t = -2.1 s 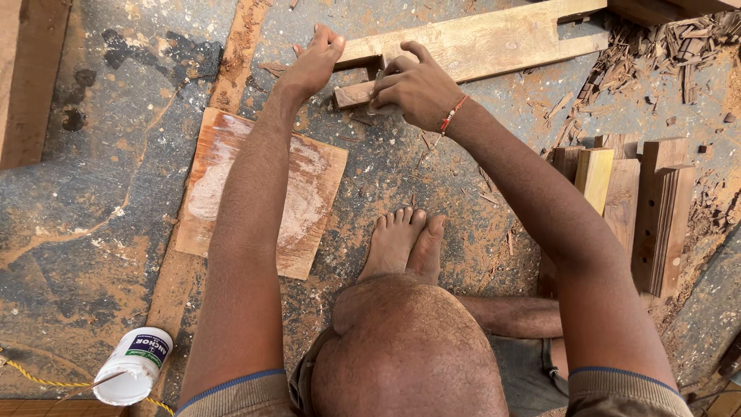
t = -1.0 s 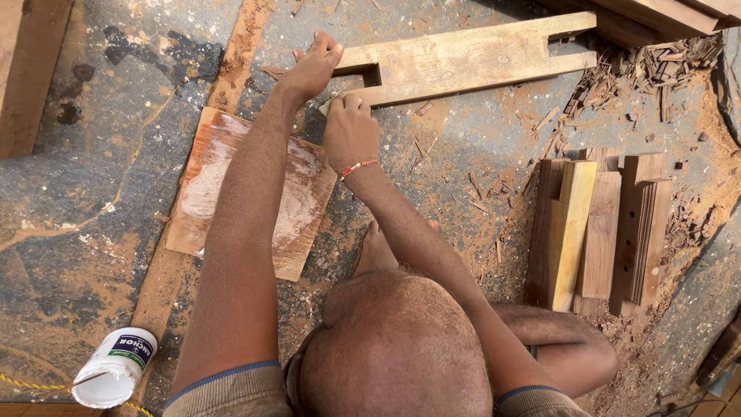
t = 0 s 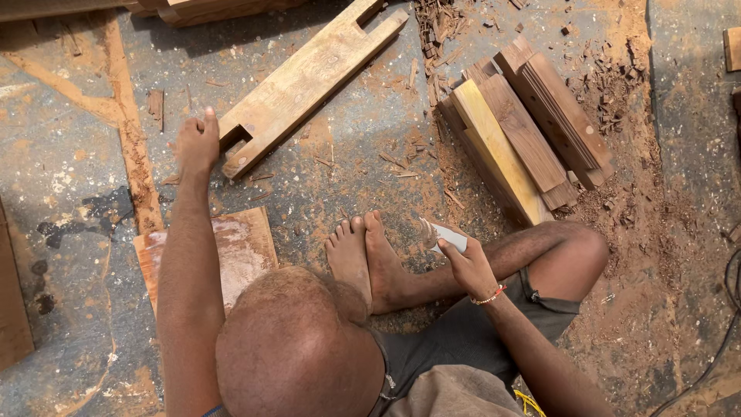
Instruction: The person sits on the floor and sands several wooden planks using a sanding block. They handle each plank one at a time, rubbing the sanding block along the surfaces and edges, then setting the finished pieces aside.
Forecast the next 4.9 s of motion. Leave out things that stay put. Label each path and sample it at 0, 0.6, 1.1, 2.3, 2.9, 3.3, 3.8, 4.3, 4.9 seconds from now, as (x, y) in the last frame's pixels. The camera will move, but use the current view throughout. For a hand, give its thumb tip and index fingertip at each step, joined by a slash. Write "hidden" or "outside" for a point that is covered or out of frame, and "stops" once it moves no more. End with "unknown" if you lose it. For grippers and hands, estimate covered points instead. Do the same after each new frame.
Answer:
light wooden plank with notched ends: (308, 85) (299, 89) (370, 158) (446, 181) stops
thin grey sanding pad: (446, 236) (460, 250) (469, 257) (583, 179) (562, 211) (458, 116) (432, 60) (445, 87) (482, 91)
long wooden plank with drilled holes: hidden (323, 16) (323, 16) (323, 16) (323, 16) (323, 16) outside (252, 30) (273, 99)
left hand: (214, 113)/(207, 126) (289, 148)/(262, 86) (342, 169)/(371, 134) (324, 260)/(343, 264) (313, 290)/(326, 284) (270, 206)/(280, 193) outside unknown
right hand: (442, 239)/(436, 227) (457, 253)/(450, 238) (468, 259)/(459, 243) (586, 195)/(574, 163) (553, 213)/(540, 195) (464, 124)/(445, 106) (434, 75)/(413, 52) (442, 96)/(428, 77) (482, 95)/(471, 79)

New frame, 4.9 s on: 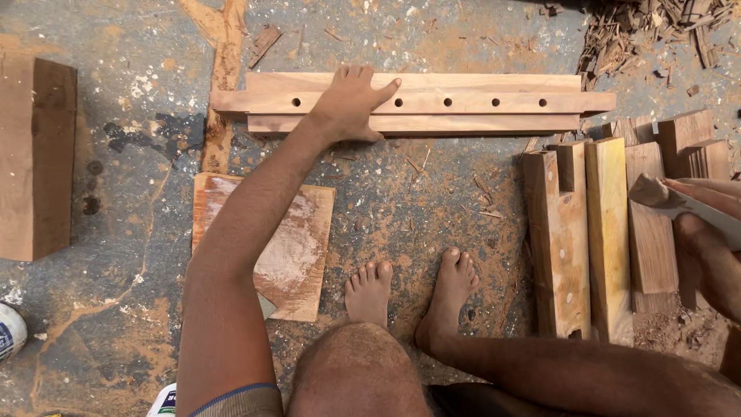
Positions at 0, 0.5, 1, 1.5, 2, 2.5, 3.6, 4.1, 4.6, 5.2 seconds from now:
thin grey sanding pad: (683, 206) (696, 206) (636, 156) (576, 160) (578, 144) (527, 115) (493, 132) (552, 101) (462, 106) (480, 114)
long wooden plank with drilled holes: (413, 104) (389, 53) (407, 72) (389, 49) (382, 99) (378, 98) stops
left hand: (377, 139)/(394, 75) (371, 76)/(360, 16) (380, 90)/(364, 40) (387, 90)/(385, 4) (380, 136)/(398, 63) (384, 135)/(394, 57) stops
right hand: (685, 212)/(672, 184) (697, 218)/(693, 189) (629, 162)/(628, 137) (576, 165)/(567, 151) (583, 149)/(582, 132) (532, 136)/(531, 98) (503, 135)/(489, 115) (551, 112)/(545, 101) (471, 112)/(470, 105) (493, 120)/(487, 94)

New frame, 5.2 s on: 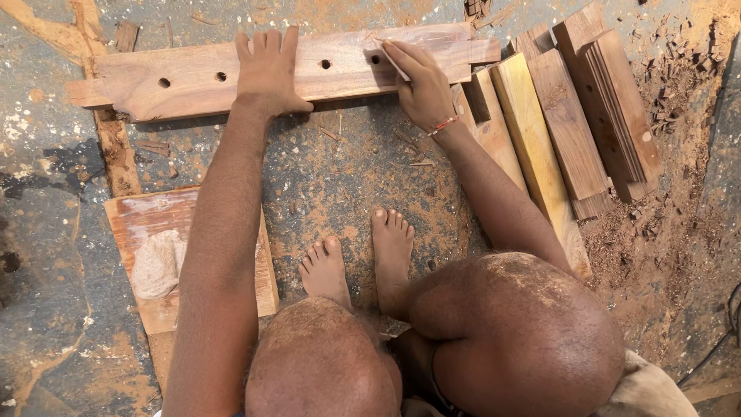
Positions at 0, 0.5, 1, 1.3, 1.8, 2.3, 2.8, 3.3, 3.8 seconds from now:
thin grey sanding pad: (394, 61) (416, 65) (446, 57) (452, 51) (455, 37) (382, 87) (390, 82) (390, 73) (346, 76)
left hand: (306, 108)/(288, 25) (309, 108)/(294, 25) (312, 108)/(295, 23) (309, 111)/(290, 27) (309, 112)/(291, 30) (313, 111)/(294, 27) (304, 110)/(285, 29) (302, 107)/(281, 20) (296, 100)/(273, 18)
right hand: (410, 65)/(394, 39) (431, 75)/(413, 53) (461, 69)/(441, 45) (463, 64)/(446, 41) (463, 39)/(457, 31) (395, 84)/(391, 80) (397, 103)/(384, 66) (401, 85)/(394, 64) (352, 85)/(344, 68)

